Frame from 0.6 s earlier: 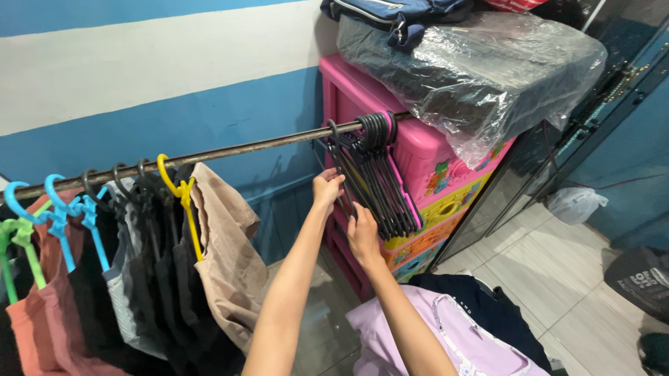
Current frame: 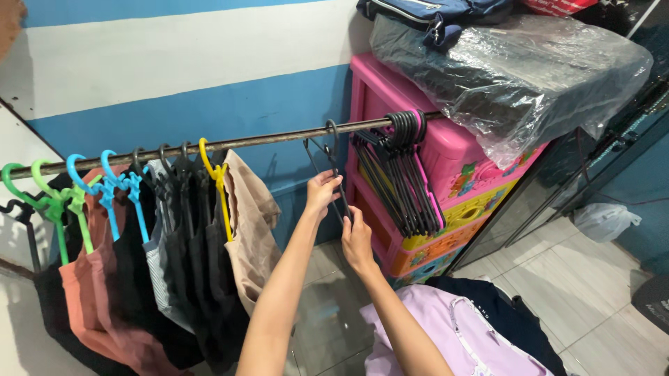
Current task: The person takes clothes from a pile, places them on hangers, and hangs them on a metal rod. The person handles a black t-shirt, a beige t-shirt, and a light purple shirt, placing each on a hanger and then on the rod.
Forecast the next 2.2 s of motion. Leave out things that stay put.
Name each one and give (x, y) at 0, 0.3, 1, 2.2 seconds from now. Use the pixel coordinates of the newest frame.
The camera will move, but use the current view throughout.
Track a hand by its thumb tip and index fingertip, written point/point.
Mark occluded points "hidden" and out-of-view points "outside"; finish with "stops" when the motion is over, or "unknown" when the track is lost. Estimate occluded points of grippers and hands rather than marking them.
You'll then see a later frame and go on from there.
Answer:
black plastic hanger: (331, 170) (336, 173) (419, 244) (450, 309)
left hand: (339, 178)/(337, 171) (343, 181)/(343, 173) (375, 234)/(376, 228) (415, 302)/(421, 294)
right hand: (346, 216)/(348, 207) (360, 220)/(361, 210) (478, 285)/(470, 274) (526, 368)/(535, 352)

